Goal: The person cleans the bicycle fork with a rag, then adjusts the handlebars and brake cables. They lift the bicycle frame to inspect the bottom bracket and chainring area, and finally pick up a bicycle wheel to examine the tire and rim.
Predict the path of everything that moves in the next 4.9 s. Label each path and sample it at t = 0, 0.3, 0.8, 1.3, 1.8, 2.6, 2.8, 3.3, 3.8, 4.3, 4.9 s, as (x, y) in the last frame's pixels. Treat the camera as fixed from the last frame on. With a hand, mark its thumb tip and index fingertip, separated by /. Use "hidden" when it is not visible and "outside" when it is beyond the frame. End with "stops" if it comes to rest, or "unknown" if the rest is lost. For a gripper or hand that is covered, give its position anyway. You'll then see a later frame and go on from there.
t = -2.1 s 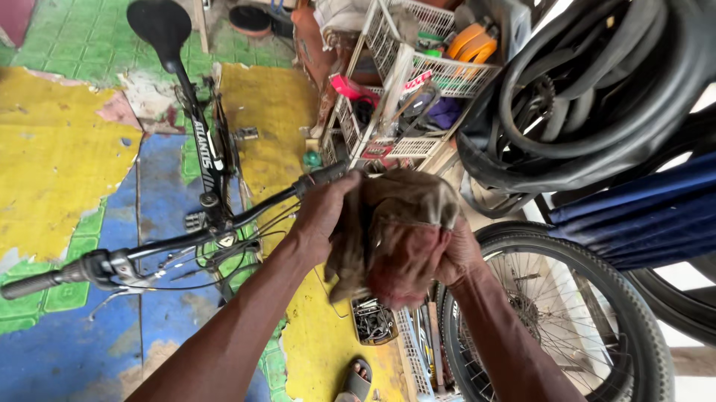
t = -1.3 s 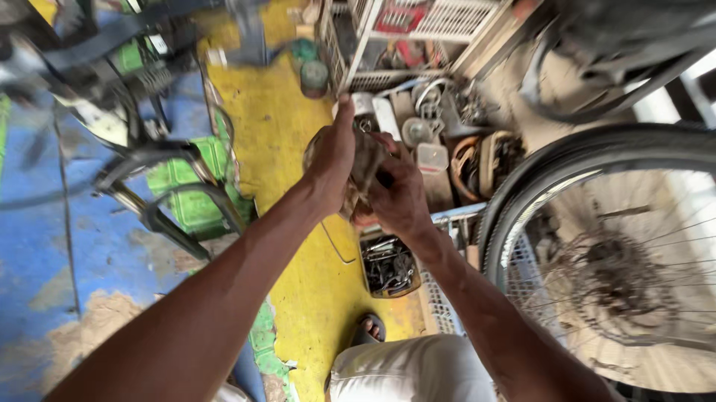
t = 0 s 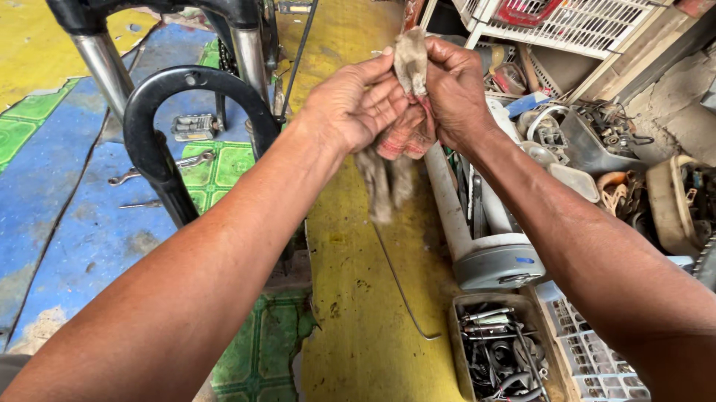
dirty beige and red rag: (403, 128) (420, 116) (411, 138) (392, 126) (361, 126) (366, 136) (364, 120) (387, 193) (365, 222) stops
small black fork cap: (396, 79) (395, 73) (393, 62) (372, 64) (369, 63) (365, 62) (364, 62) (362, 47) (362, 12) hidden hidden
left hand: (394, 45)/(395, 58) (399, 48)/(404, 61) (384, 50)/(394, 60) (363, 49)/(368, 62) (353, 60)/(357, 61) (370, 68)/(373, 74) (359, 52)/(371, 53) (353, 35)/(364, 36) (350, 16)/outside outside/(369, 2) outside
right hand: (404, 53)/(396, 52) (419, 68)/(411, 63) (419, 80)/(402, 70) (394, 73)/(379, 65) (373, 77)/(360, 59) (390, 69)/(380, 72) (395, 49)/(386, 46) (405, 51)/(399, 39) (368, 28)/(374, 16) (390, 2)/(388, 8) outside

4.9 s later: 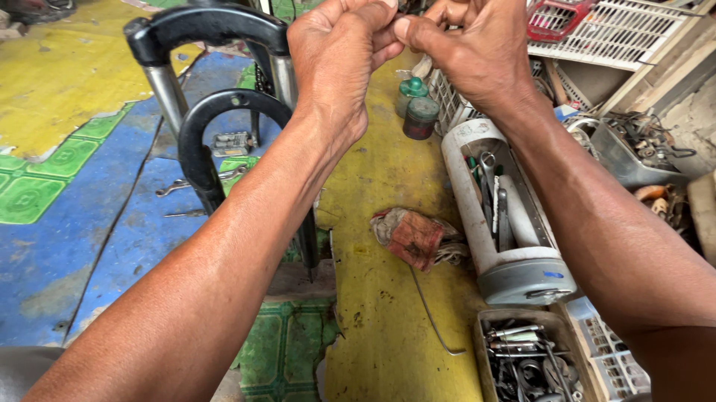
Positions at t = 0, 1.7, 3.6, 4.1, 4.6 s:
black Atlantis bicycle frame with fork and handlebars: (233, 99) hidden (274, 103) (263, 97) (265, 97)
right hand: (407, 23)/(420, 25) (314, 16)/(315, 1) (308, 33)/outside outside/(293, 39) (310, 6)/(290, 39)

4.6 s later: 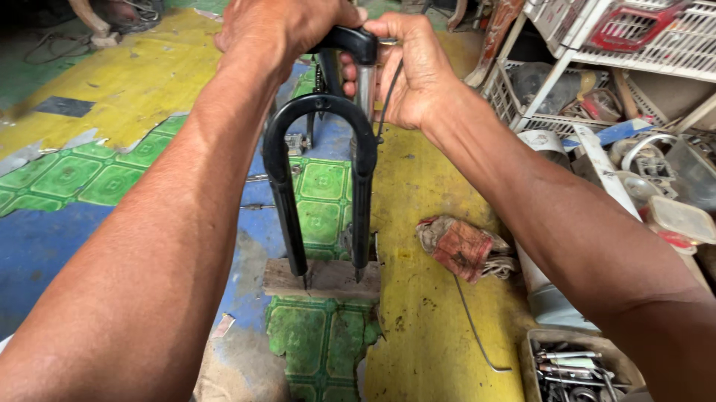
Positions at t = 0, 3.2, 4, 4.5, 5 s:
dirty beige and red rag: (461, 247) (304, 192) (374, 161) (530, 139) outside
black Atlantis bicycle frame with fork and handlebars: (321, 103) hidden hidden (413, 82) (465, 62)
right hand: (369, 22)/(347, 51) (277, 97)/(264, 85) (377, 50)/(379, 39) (465, 33)/(452, 11) (574, 28)/(522, 6)

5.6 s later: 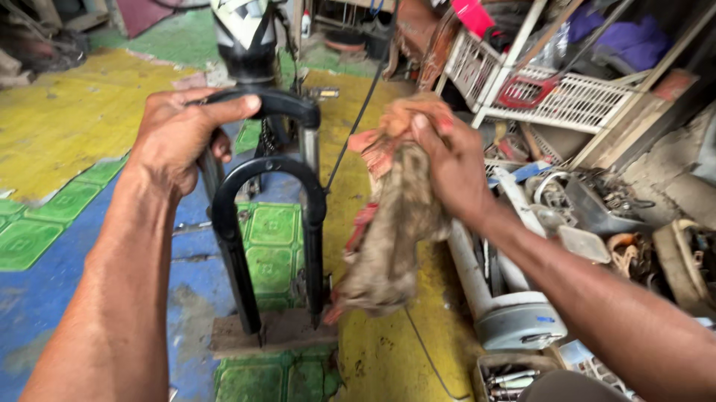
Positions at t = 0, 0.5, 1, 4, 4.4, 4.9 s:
dirty beige and red rag: (392, 207) (351, 198) (394, 196) (387, 316) (426, 268) (419, 259)
black Atlantis bicycle frame with fork and handlebars: (266, 164) (270, 166) (273, 164) (278, 155) stops
left hand: (269, 92)/(257, 89) (273, 96)/(267, 94) (282, 95)/(276, 94) (373, 157)/(341, 139) (414, 224)/(400, 238) (399, 216)/(411, 221)
right hand: (406, 131)/(389, 131) (332, 138)/(311, 148) (420, 115)/(395, 126) (378, 298)/(390, 284) (410, 211)/(398, 217) (409, 242)/(415, 218)

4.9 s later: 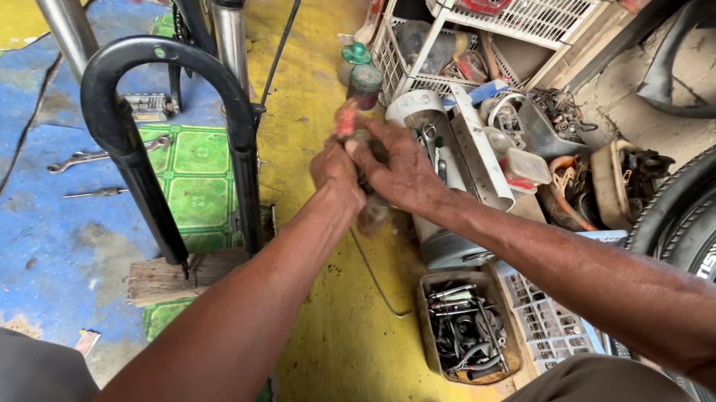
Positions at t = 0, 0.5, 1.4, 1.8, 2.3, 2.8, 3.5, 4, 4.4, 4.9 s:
dirty beige and red rag: (364, 168) (369, 251) (328, 228) (339, 273) (321, 287) stops
black Atlantis bicycle frame with fork and handlebars: (160, 53) (160, 53) (160, 53) (160, 53) (160, 53) (160, 53) (226, 87) (225, 108) (235, 105) (229, 89)
left hand: (341, 121)/(354, 127) (352, 203)/(354, 203) (269, 90)/(210, 39) (286, 116)/(225, 63) (255, 57)/(234, 76) unknown
right hand: (351, 147)/(358, 122) (351, 190)/(350, 207) (333, 164)/(331, 168) (327, 248)/(336, 245) (289, 205)/(286, 207) unknown

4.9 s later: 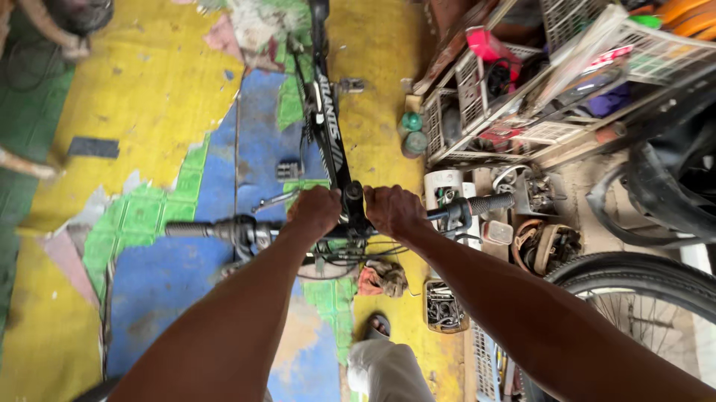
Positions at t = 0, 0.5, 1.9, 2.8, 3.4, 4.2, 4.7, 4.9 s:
black Atlantis bicycle frame with fork and handlebars: (342, 179) (351, 175) (344, 197) (334, 227) (314, 208) (318, 213) (300, 201) (304, 205)
left hand: (337, 188)/(327, 201) (349, 177)/(337, 188) (374, 199)/(370, 192) (372, 246)/(385, 259) (368, 236)/(376, 240) (366, 237)/(377, 242) (363, 245)/(365, 244) (357, 246)/(364, 248)
right hand: (367, 193)/(378, 203) (382, 189)/(385, 191) (330, 268)/(340, 280) (312, 256)/(297, 266) (299, 250)/(295, 256) (297, 253)/(291, 256) (294, 252)/(291, 257) (294, 259)/(291, 264)

